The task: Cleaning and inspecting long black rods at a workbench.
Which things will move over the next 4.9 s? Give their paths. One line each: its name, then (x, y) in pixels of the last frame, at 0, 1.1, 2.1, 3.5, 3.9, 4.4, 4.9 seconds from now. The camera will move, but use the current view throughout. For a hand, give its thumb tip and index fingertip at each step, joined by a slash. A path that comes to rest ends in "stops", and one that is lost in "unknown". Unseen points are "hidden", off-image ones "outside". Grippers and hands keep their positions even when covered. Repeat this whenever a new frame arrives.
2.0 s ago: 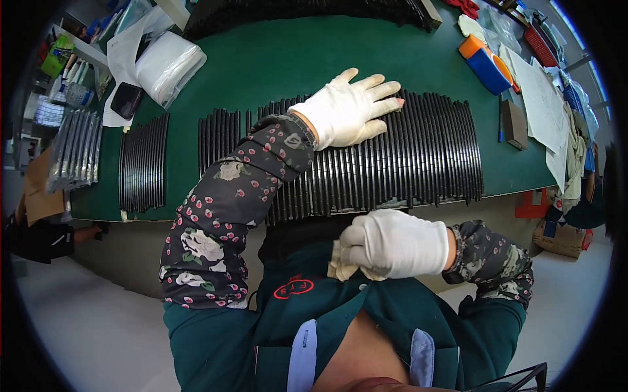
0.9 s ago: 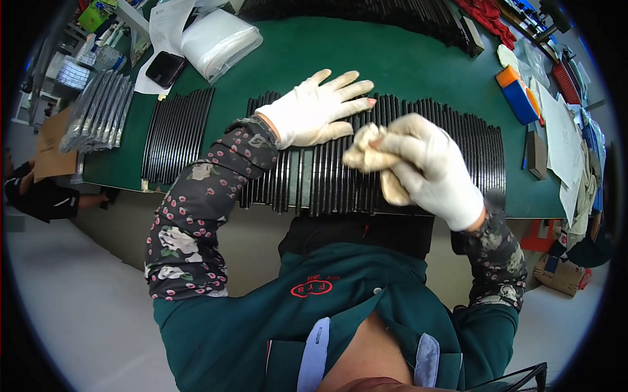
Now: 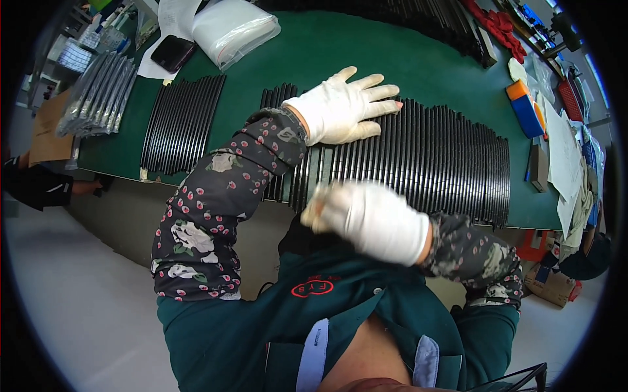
crumpled beige cloth: (316, 213) (394, 184) (284, 260) (379, 149) (309, 174) (282, 265) (260, 188)
row of long black rods: (385, 157) (372, 155) (380, 158) stops
left hand: (371, 130)/(394, 102) (283, 119)/(304, 79) (332, 125)/(352, 94) (322, 147)/(348, 115) (337, 138)/(359, 108) stops
right hand: (336, 218)/(326, 205) (410, 187)/(398, 172) (293, 248)/(279, 237) (386, 150)/(373, 136) (324, 190)/(315, 178) (296, 263)/(288, 253) (274, 204)/(267, 189)

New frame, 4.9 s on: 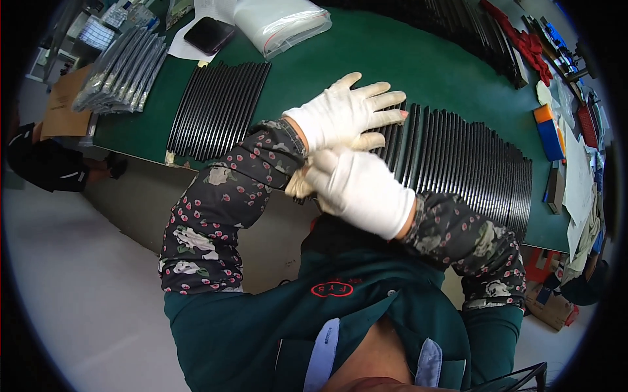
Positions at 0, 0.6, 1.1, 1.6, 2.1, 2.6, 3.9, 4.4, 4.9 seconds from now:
crumpled beige cloth: (302, 183) (374, 171) (436, 151) (432, 152) (447, 133) (411, 155) (311, 264) (362, 163) (398, 236)
left hand: (376, 141)/(400, 115) (366, 139)/(393, 110) (352, 158)/(381, 124) (357, 234)/(390, 167) (410, 162)/(433, 122) (394, 135)/(411, 100) (397, 136)/(411, 101) (389, 133)/(408, 99) (385, 135)/(409, 98)
right hand: (314, 201)/(309, 185) (389, 178)/(377, 159) (448, 147)/(439, 135) (442, 150)/(432, 136) (457, 127)/(459, 116) (424, 160)/(422, 140) (328, 263)/(321, 257) (371, 176)/(367, 158) (409, 233)/(398, 219)

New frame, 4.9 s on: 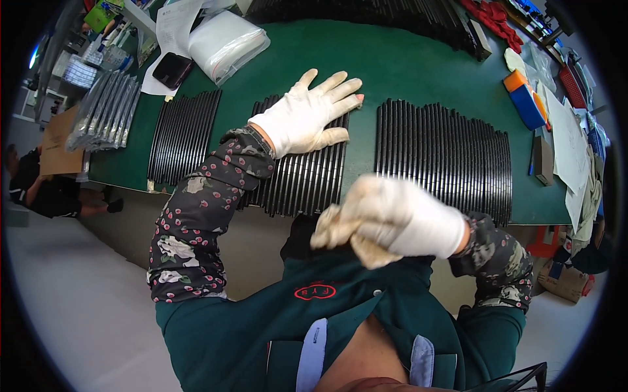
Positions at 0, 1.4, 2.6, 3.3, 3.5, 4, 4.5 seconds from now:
crumpled beige cloth: (345, 234) (348, 249) (466, 157) (415, 151) (386, 263) (399, 165) (387, 222)
row of long black rods: (379, 159) (377, 163) (389, 166) (386, 166) (383, 167) (375, 167) (381, 163)
left hand: (339, 135)/(357, 94) (389, 136)/(403, 106) (425, 141)/(441, 101) (410, 135)/(430, 107) (417, 138)/(433, 112) (409, 130)/(429, 105) (415, 136)/(431, 110)
right hand: (359, 230)/(341, 217) (369, 254)/(345, 247) (475, 155)/(471, 142) (425, 151)/(420, 141) (400, 265)/(386, 259) (410, 175)/(405, 160) (403, 234)/(391, 223)

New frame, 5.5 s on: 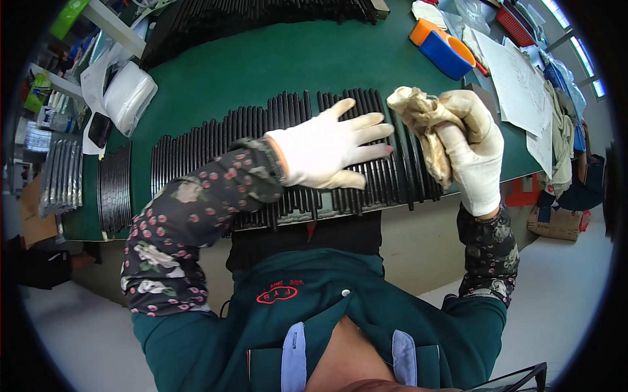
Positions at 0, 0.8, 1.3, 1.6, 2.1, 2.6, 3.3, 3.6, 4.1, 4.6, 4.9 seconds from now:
crumpled beige cloth: (424, 122) (309, 198) (351, 251) (359, 248) (415, 201) (448, 145) (396, 262) (397, 229) (426, 80) (404, 86) (402, 89)
row of long black rods: (299, 159) (297, 162) (295, 165) (296, 164) (296, 163) (301, 167) (296, 162) (288, 161) (272, 149) (275, 153) (276, 157)
right hand: (438, 126)/(435, 110) (329, 207)/(320, 202) (369, 255)/(360, 253) (379, 253)/(360, 249) (437, 211)/(436, 202) (462, 146)/(459, 134) (407, 253)/(393, 252) (406, 231)/(399, 227) (434, 80)/(434, 67) (412, 88)/(412, 79) (412, 90)/(413, 82)

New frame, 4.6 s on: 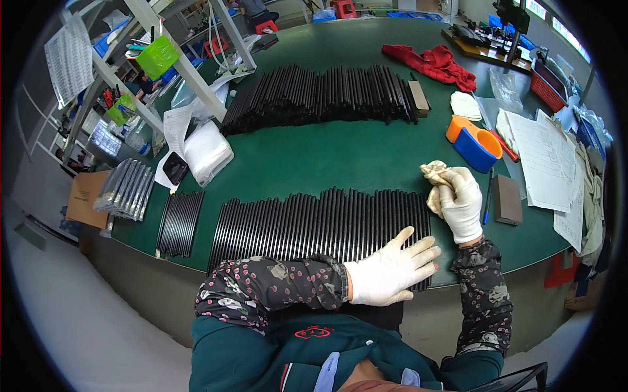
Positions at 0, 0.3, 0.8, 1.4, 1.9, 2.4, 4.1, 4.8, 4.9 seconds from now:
crumpled beige cloth: (436, 183) (434, 186) (437, 183) (436, 184) (376, 237) (365, 174) (286, 314) (259, 321) (255, 297)
left hand: (406, 301)/(433, 265) (416, 311)/(443, 271) (396, 319)/(431, 285) (380, 307)/(409, 282) (370, 320)/(407, 293) (373, 318)/(410, 292) (280, 220)/(291, 193) stops
right hand: (444, 184)/(443, 176) (444, 186)/(443, 179) (445, 183)/(444, 174) (445, 184)/(444, 176) (383, 232)/(379, 224) (365, 186)/(361, 179) (302, 301)/(286, 297) (268, 309)/(261, 300) (266, 294)/(256, 287)

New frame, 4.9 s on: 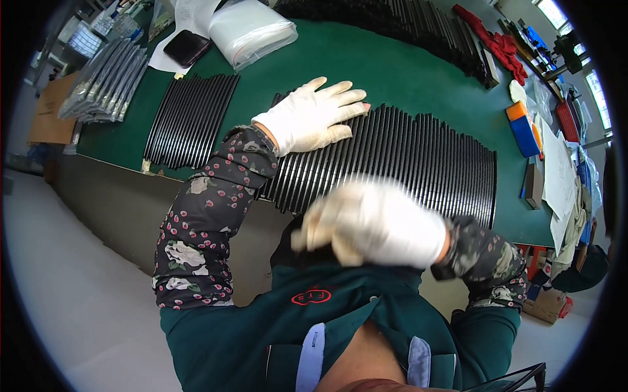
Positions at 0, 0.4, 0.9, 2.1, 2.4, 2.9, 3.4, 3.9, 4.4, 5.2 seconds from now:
crumpled beige cloth: (322, 233) (334, 173) (305, 252) (254, 246) (259, 273) (265, 167) (335, 177) (284, 174) (261, 281) (306, 203)
row of long black rods: (378, 164) (378, 165) (379, 165) hidden hidden (366, 160) (362, 162) stops
right hand: (337, 229)/(324, 219) (338, 195)/(323, 184) (322, 241)/(315, 232) (275, 236)/(265, 230) (260, 250)/(260, 239) (277, 200)/(266, 190) (349, 178)/(330, 164) (300, 194)/(290, 189) (266, 264)/(265, 254) (321, 199)/(309, 192)

